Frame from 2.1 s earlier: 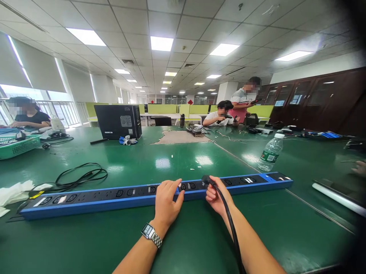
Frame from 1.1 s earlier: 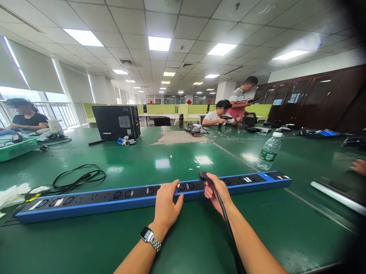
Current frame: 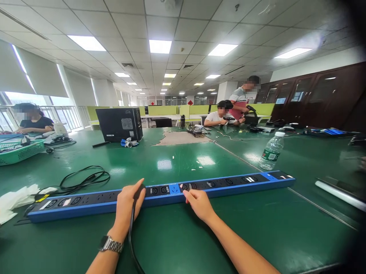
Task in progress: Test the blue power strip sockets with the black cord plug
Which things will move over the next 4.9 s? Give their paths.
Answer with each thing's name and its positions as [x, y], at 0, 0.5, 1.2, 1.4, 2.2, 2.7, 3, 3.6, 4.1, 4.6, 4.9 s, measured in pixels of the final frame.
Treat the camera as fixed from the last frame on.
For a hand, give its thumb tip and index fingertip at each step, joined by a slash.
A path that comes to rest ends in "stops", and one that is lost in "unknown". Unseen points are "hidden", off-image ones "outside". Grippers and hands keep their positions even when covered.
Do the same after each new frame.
black power cord with plug: [139, 190] [142, 191] [162, 186] [170, 186] [172, 186] [188, 184] [207, 179] [204, 182] [204, 183] [182, 191] [173, 189]
left hand: [144, 189]/[144, 180] [146, 192]/[145, 181] [169, 185]/[166, 180] [175, 185]/[173, 180] [172, 188]/[174, 179] [181, 191]/[178, 181] [177, 189]/[175, 180] [176, 190]/[176, 183] [176, 190]/[176, 184] [180, 199]/[184, 187] [174, 192]/[175, 182]
right hand: [184, 191]/[188, 205] [182, 193]/[187, 207] [182, 193]/[187, 206] [183, 193]/[187, 205] [182, 190]/[185, 205] [195, 178]/[192, 192] [210, 174]/[213, 186] [204, 178]/[210, 189] [206, 177]/[208, 187] [185, 188]/[187, 208] [184, 189]/[188, 206]

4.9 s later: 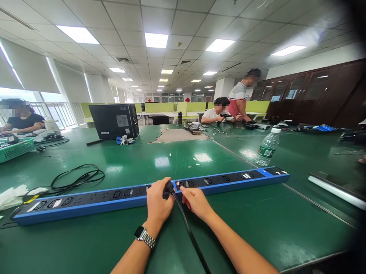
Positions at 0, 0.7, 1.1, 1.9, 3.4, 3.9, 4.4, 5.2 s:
black power cord with plug: [169, 187] [137, 183] [133, 186] [139, 190] [171, 185] [177, 186] [204, 177] [201, 181]
left hand: [171, 191]/[171, 180] [141, 181]/[141, 178] [139, 184]/[139, 182] [144, 191]/[144, 185] [169, 187]/[173, 178] [174, 190]/[175, 180] [177, 190]/[177, 179] [176, 191]/[178, 184]
right hand: [180, 187]/[184, 204] [179, 191]/[184, 204] [179, 191]/[184, 204] [178, 192]/[183, 205] [178, 190]/[183, 204] [186, 183]/[180, 200] [207, 174]/[209, 185] [203, 178]/[203, 186]

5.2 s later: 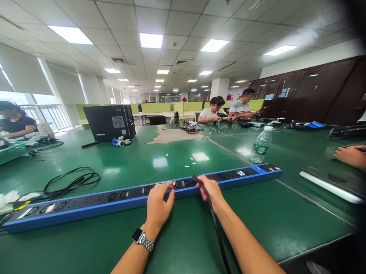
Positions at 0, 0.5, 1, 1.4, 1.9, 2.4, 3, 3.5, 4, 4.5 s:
black power cord with plug: [196, 180] [176, 188] [134, 180] [130, 191] [134, 192] [162, 185] [168, 185] [178, 187] [195, 178] [197, 180]
left hand: [171, 191]/[173, 184] [176, 195]/[180, 183] [137, 177]/[132, 170] [135, 187]/[134, 182] [139, 189]/[139, 181] [167, 182]/[165, 178] [165, 189]/[167, 178] [173, 191]/[176, 180] [175, 191]/[176, 182] [174, 192]/[177, 185]
right hand: [198, 177]/[198, 185] [179, 186]/[184, 201] [180, 185]/[181, 201] [179, 185]/[181, 202] [177, 186]/[179, 203] [177, 185]/[180, 201] [177, 187]/[180, 202] [181, 181]/[178, 197] [197, 174]/[200, 184] [198, 176]/[204, 184]

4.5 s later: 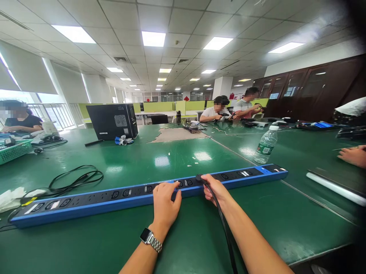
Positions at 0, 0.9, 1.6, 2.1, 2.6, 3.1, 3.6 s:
black power cord with plug: [200, 179] [199, 180] [186, 184] [134, 185] [132, 190] [135, 191] [166, 183]
left hand: [177, 191]/[180, 184] [178, 191]/[181, 186] [180, 195]/[178, 174] [139, 180]/[134, 174] [139, 185]/[136, 182] [141, 188]/[139, 182] [170, 181]/[169, 177]
right hand: [201, 175]/[207, 184] [200, 176]/[204, 185] [190, 180]/[195, 194] [193, 180]/[195, 188] [190, 180]/[188, 178] stops

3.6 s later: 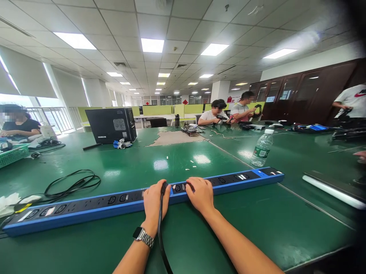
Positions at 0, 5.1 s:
black power cord with plug: [164, 187] [194, 174]
right hand: [189, 184]/[186, 182] [195, 173]/[196, 174]

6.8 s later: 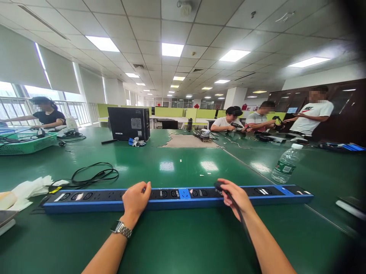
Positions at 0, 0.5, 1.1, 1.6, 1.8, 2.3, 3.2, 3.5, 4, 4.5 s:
black power cord with plug: [218, 186] [186, 189] [187, 190] [213, 183] [215, 187] stops
left hand: [148, 183]/[146, 193] [155, 186]/[153, 195] [161, 189]/[158, 197] [161, 192]/[162, 191] [161, 192]/[162, 191] [161, 192]/[162, 193] [161, 190]/[153, 203] [166, 193]/[156, 205] [169, 194]/[159, 206] [170, 194]/[159, 207]
right hand: [221, 186]/[218, 181] [185, 186]/[183, 184] [184, 188]/[183, 186] [214, 181]/[210, 177] [218, 185]/[213, 182] [215, 186]/[212, 184] [218, 186]/[214, 183] [220, 185]/[215, 183] [217, 185]/[215, 183] [217, 185]/[212, 184]

